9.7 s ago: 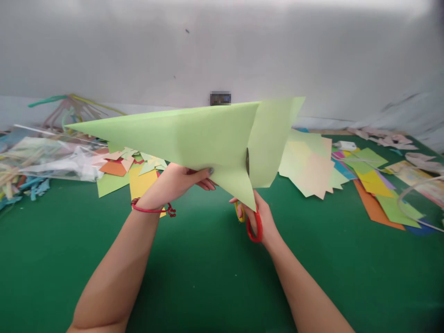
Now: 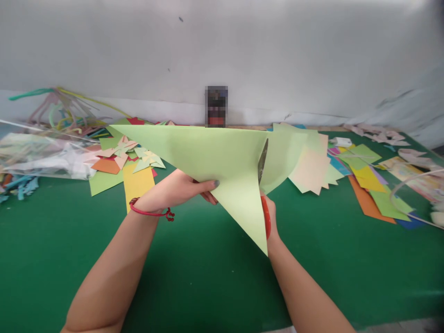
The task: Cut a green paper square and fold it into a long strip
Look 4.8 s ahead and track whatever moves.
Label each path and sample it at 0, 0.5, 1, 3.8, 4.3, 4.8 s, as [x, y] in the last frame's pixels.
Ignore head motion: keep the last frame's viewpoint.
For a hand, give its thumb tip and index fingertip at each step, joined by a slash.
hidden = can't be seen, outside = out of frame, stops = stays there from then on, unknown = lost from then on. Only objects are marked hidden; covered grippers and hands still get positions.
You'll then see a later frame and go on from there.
large light green paper sheet: [222, 165] [223, 164] [229, 168] [227, 179] stops
red and yellow handled scissors: [264, 190] [264, 185] [268, 161] hidden hidden [270, 187]
light green paper offcut strip: [284, 157] [286, 157] [289, 150] [282, 169] stops
left hand: [218, 183]/[218, 189] [219, 184]/[217, 192] [222, 185]/[222, 188] [223, 199]/[221, 206] [224, 198]/[222, 207] [227, 198]/[224, 207]
right hand: [247, 198]/[256, 207] [248, 199]/[255, 209] [250, 193]/[246, 203] unknown

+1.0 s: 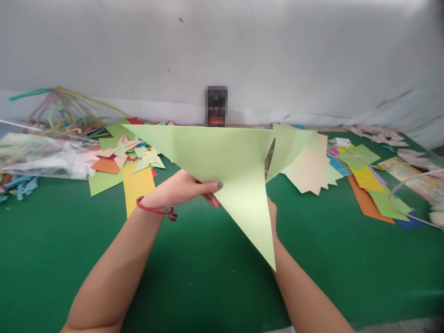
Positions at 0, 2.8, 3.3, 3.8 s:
large light green paper sheet: [229, 168] [228, 180] stops
red and yellow handled scissors: [268, 162] hidden hidden [270, 187]
light green paper offcut strip: [289, 151] [282, 169] stops
left hand: [223, 185]/[222, 189] [223, 199]/[221, 207] [225, 199]/[222, 207] [227, 198]/[224, 207]

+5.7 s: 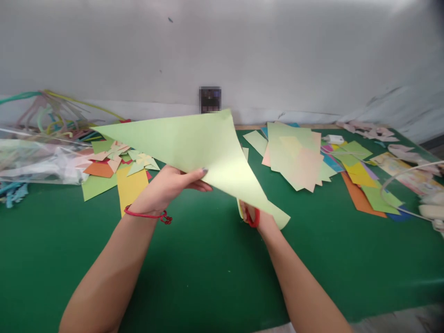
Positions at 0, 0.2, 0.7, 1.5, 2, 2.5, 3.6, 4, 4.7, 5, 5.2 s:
large light green paper sheet: [201, 151] [170, 128] [199, 140] [198, 140] [198, 143] [228, 169] [213, 193] [208, 190] [215, 196] stops
red and yellow handled scissors: [250, 212] [231, 188] [233, 198] [236, 202] [236, 202] [236, 202] [236, 200] [236, 200] [251, 190] [256, 187] [268, 184]
light green paper offcut strip: [277, 216] [277, 216] [277, 216] [272, 208] [269, 188] [282, 152] hidden hidden hidden hidden hidden
left hand: [210, 170]/[209, 181] [191, 150]/[194, 156] [210, 166]/[209, 158] [210, 168]/[209, 154] [211, 169]/[209, 155] [228, 185]/[226, 179] [196, 200]/[193, 204] [194, 199]/[189, 204] [200, 203]/[197, 208] [202, 205]/[196, 210] [203, 205]/[198, 211]
right hand: [239, 189]/[238, 196] [231, 198]/[233, 192] [242, 198]/[236, 192] [273, 189]/[267, 178] [286, 178]/[284, 170] [274, 174]/[270, 168] [234, 201]/[232, 203] [234, 203]/[234, 186] [258, 195]/[258, 184] [263, 193]/[263, 182] [271, 187]/[271, 179]

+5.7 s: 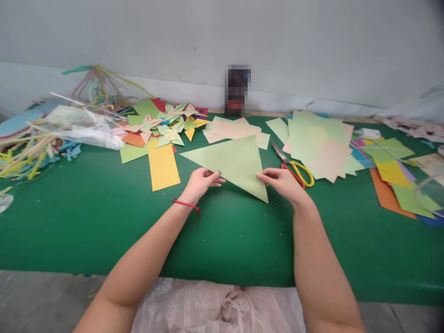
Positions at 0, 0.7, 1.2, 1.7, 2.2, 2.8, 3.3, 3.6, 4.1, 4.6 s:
large light green paper sheet: [237, 164] [241, 172] [236, 166] [234, 169] [235, 176] [234, 179] [237, 181] stops
left hand: [222, 171]/[216, 175] [200, 160]/[202, 154] [200, 162]/[198, 152] [206, 166]/[195, 148] [206, 168]/[198, 147] [209, 161]/[208, 159] [209, 163]/[208, 162] [208, 166]/[209, 161] [211, 161]/[211, 160] [205, 156]/[207, 161]
right hand: [258, 176]/[258, 181] [271, 168]/[266, 164] [264, 172]/[266, 176] [261, 175]/[265, 179] [266, 168]/[266, 173] [267, 167]/[269, 173] [260, 173]/[261, 174] [260, 172]/[258, 170] [261, 172]/[258, 171] [261, 174]/[258, 175]

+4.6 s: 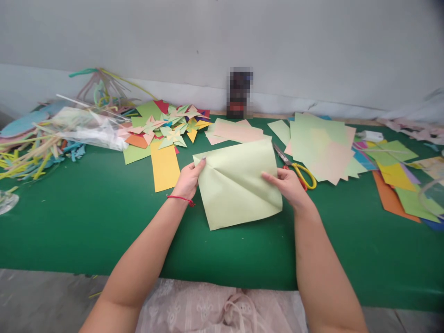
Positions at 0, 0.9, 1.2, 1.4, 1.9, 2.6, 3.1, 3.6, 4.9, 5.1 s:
left hand: [208, 158]/[210, 163] [219, 170]/[218, 164] [219, 172]/[216, 164] [219, 173]/[217, 164] [218, 169]/[220, 162] [216, 164]/[215, 161] [212, 162]/[210, 162] [208, 159]/[204, 166] [212, 164]/[211, 161] [211, 163]/[210, 161]
right hand: [263, 175]/[261, 177] [264, 173]/[261, 174] [263, 174]/[261, 175] [264, 174]/[261, 174] [261, 177]/[263, 181] [260, 176]/[264, 181] [260, 176]/[263, 181] [260, 176]/[263, 181] [265, 170]/[285, 177] [264, 170]/[286, 177]

